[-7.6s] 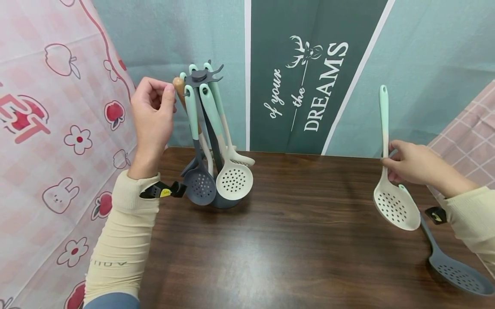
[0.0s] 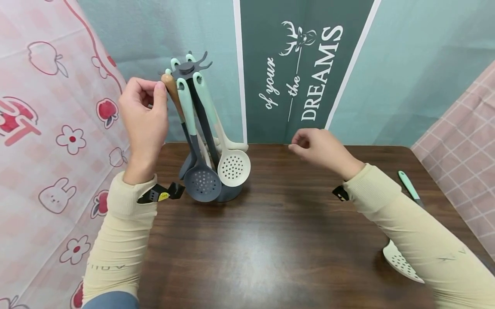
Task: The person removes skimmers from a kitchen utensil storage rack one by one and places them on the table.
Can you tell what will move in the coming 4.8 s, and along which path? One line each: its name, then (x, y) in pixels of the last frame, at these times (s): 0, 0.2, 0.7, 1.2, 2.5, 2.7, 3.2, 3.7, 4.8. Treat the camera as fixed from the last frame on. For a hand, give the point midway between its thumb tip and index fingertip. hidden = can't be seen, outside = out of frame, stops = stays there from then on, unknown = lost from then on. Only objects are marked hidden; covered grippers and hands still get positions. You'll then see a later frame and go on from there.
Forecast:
cream round skimmer with mint handle: (224, 147) (224, 147) (224, 147) (224, 145) (224, 147) (224, 149) (229, 151) (236, 146) (245, 135)
right hand: (298, 149) (283, 144) (252, 133) (226, 138) (222, 141) (222, 144) (229, 142) (235, 137) (246, 127)

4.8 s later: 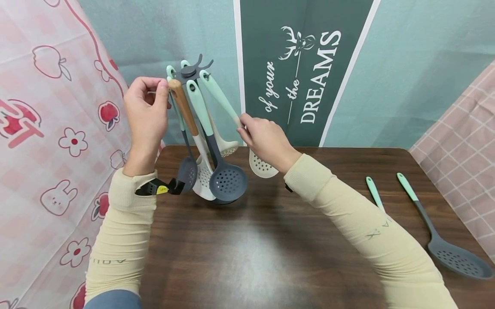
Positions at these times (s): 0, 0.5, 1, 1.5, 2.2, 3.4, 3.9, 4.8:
cream round skimmer with mint handle: (247, 136) (247, 142) (250, 143) (252, 144) (258, 140) (310, 143) (326, 163) (337, 203)
right hand: (246, 129) (245, 133) (250, 134) (253, 134) (259, 131) (313, 124) (329, 146) (340, 185)

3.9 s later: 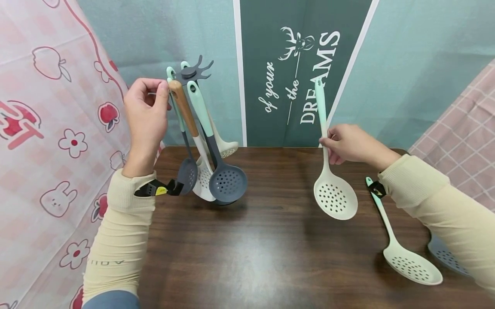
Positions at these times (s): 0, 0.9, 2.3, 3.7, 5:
cream round skimmer with mint handle: (326, 163) (336, 201) (345, 227) hidden (339, 233)
right hand: (329, 146) (340, 185) (349, 208) unknown

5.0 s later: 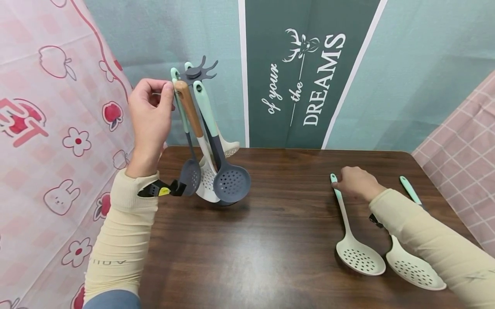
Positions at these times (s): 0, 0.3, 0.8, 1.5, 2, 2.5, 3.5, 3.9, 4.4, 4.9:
gray round skimmer with mint handle: (222, 155) (222, 155) (222, 155) (222, 155) (228, 150) (225, 150) (222, 153) (225, 153) (230, 152) (239, 150)
left hand: (174, 81) (174, 81) (173, 84) (177, 87) (174, 85) (164, 76) (168, 76) stops
right hand: (345, 189) (335, 173) (303, 158) (249, 139) (234, 145) (232, 152) (227, 160) (231, 160) (235, 155) (245, 153)

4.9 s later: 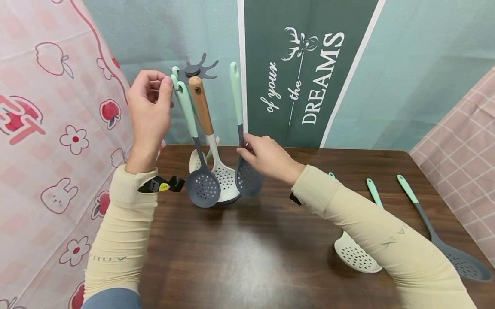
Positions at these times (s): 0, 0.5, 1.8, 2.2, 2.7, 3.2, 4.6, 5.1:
gray round skimmer with mint handle: (241, 146) (262, 143) (298, 184) (302, 193) (304, 208) (307, 216) (305, 226) (305, 226)
right hand: (245, 151) (263, 146) (302, 176) (307, 187) (309, 202) (312, 211) (311, 226) (311, 224)

